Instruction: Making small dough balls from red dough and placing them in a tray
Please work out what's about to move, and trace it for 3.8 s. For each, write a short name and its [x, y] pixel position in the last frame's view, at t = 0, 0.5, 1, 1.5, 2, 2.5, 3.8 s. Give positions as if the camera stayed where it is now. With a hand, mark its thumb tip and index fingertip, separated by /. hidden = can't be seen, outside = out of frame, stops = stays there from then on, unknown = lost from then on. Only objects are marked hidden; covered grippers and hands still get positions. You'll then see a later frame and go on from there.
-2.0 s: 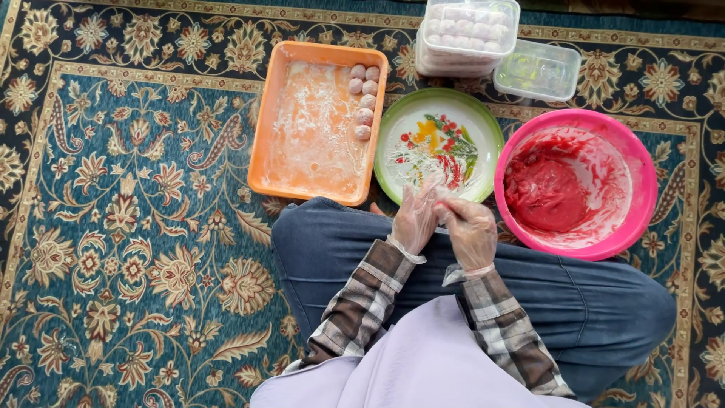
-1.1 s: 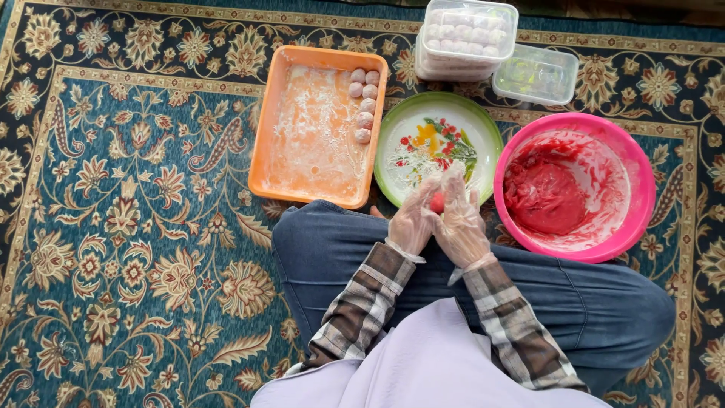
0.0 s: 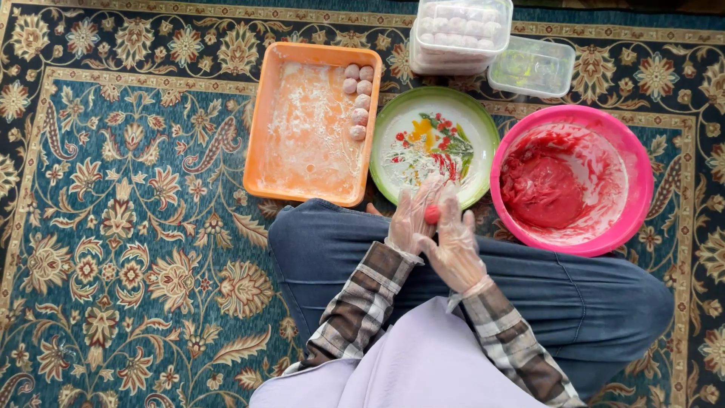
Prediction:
red dough ball: [432, 214] [438, 218] [449, 199] [448, 198] [446, 201] [436, 197] [424, 202]
left hand: [407, 190]/[435, 176] [395, 186]/[432, 172] [455, 208]/[448, 186] [443, 199]/[445, 185] [455, 210]/[447, 187] [432, 191]/[440, 183] [394, 187]/[421, 171]
right hand: [414, 237]/[442, 200] [426, 227]/[437, 204] [457, 210]/[457, 193] [452, 213]/[461, 192] [436, 211]/[449, 188] [439, 209]/[443, 197] [414, 235]/[432, 190]

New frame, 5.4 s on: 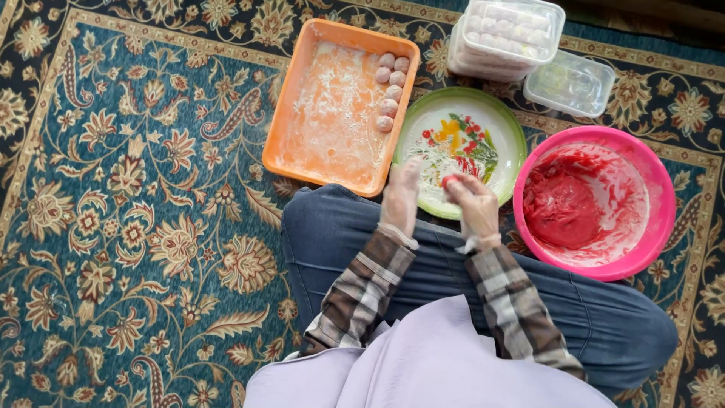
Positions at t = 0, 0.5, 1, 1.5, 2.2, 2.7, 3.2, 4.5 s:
red dough ball: [449, 181] [435, 147] [437, 155] [438, 159] [438, 159] [438, 159] [438, 159] hidden
left hand: [414, 173]/[415, 161] [367, 157]/[383, 150] [373, 154]/[385, 147] [394, 150]/[397, 144] [431, 108]/[430, 108] [403, 151]/[400, 155] [424, 188]/[417, 177] [441, 171]/[437, 159]
right hand: [443, 182]/[450, 171] [430, 148]/[434, 149] [431, 162]/[437, 156] [463, 174]/[459, 170] [468, 196]/[466, 189] stops

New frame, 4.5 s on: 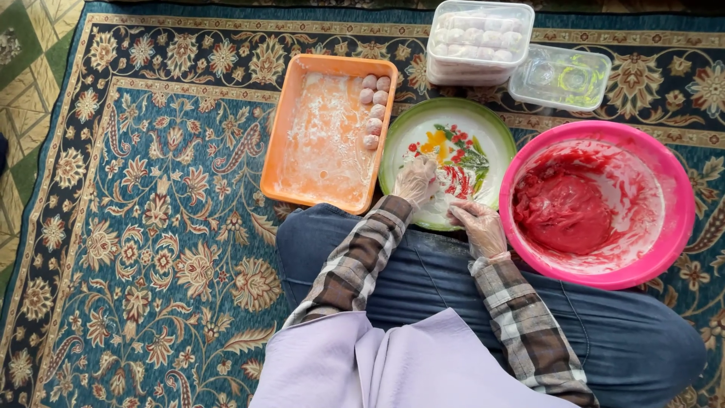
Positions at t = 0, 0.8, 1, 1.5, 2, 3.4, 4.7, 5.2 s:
red dough ball: hidden [425, 171] [426, 170] [427, 167] [426, 164] [431, 184] [427, 186] [426, 187]
left hand: [434, 184]/[429, 172] [422, 179]/[424, 160] [426, 174]/[425, 156] [423, 177]/[425, 155] [430, 171]/[425, 155] [434, 196]/[433, 189] [430, 185]/[419, 189] [432, 188]/[423, 187]

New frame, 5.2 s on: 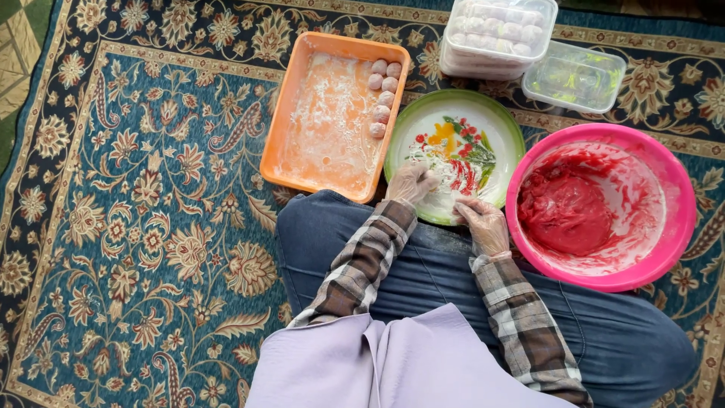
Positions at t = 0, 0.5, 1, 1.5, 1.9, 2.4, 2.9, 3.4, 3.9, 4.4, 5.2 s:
red dough ball: [431, 179] [426, 178] [430, 180] [437, 190] [437, 182] [371, 111] [361, 89] [368, 83] [372, 85] [374, 89] [379, 96]
left hand: [437, 180]/[427, 179] [432, 178]/[426, 173] [442, 183]/[427, 181] [444, 208]/[436, 194] [446, 193]/[440, 183] [380, 110]/[378, 108] [366, 98]/[360, 98] [371, 81]/[365, 94] [376, 81]/[373, 84] [377, 87]/[375, 80] [392, 160]/[391, 162]
right hand: [458, 205]/[456, 198] [457, 206]/[456, 199] [458, 205]/[457, 197] [463, 204]/[461, 198] [463, 204]/[462, 198] [465, 204]/[465, 198] [467, 194]/[466, 191] [466, 188]/[465, 186] [463, 187]/[463, 185] [463, 189]/[462, 186] [535, 195]/[541, 182]

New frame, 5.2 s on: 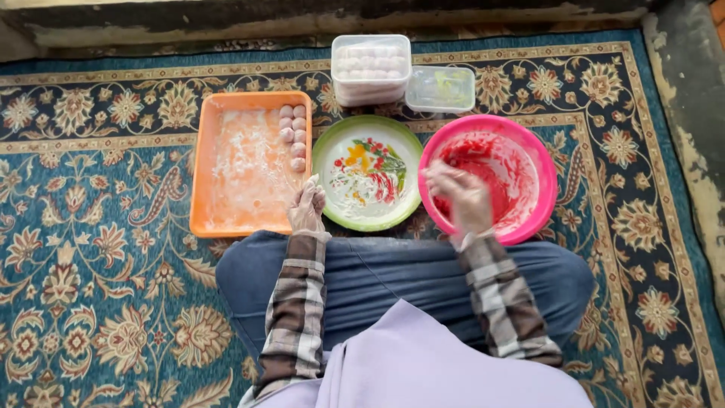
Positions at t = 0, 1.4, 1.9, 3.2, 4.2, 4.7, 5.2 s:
piece of red dough: hidden hidden hidden [493, 179] [510, 178] [384, 187] [358, 202]
left hand: [314, 181]/[313, 183] [445, 203]/[444, 192] [439, 202]/[442, 196] [474, 198]/[470, 200] [467, 199]/[462, 181] [388, 199]/[383, 177] [366, 209]/[360, 195]
right hand: [430, 179]/[433, 169] [451, 199]/[452, 193] [461, 190]/[462, 182] [489, 178]/[500, 172] [519, 184]/[521, 171] [394, 211]/[391, 185] [360, 206]/[371, 171]

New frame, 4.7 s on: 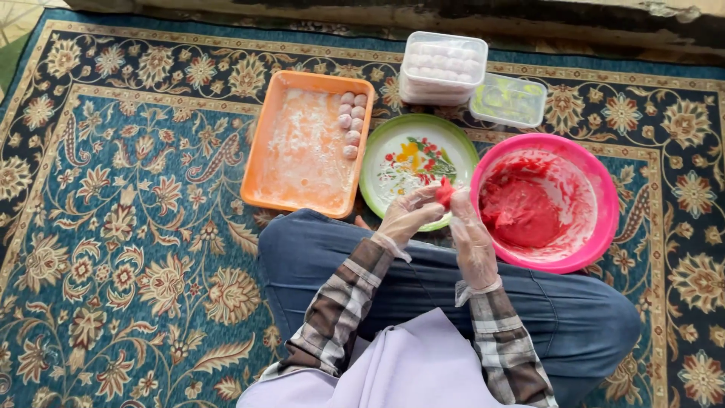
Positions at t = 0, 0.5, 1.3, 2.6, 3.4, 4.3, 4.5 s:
piece of red dough: [444, 194] [412, 205] [415, 199] [420, 217] [429, 212] [415, 201] [414, 205]
left hand: [446, 207]/[442, 183] [419, 213]/[413, 198] [409, 198]/[412, 192] [414, 216]/[412, 212] [410, 208]/[410, 207] [410, 207]/[409, 199] [412, 207]/[413, 199]
right hand: [453, 220]/[454, 193] [416, 209]/[431, 176] [415, 201]/[422, 188] [423, 210]/[427, 204] [444, 206]/[450, 203] [426, 215]/[429, 193] [427, 217]/[430, 198]

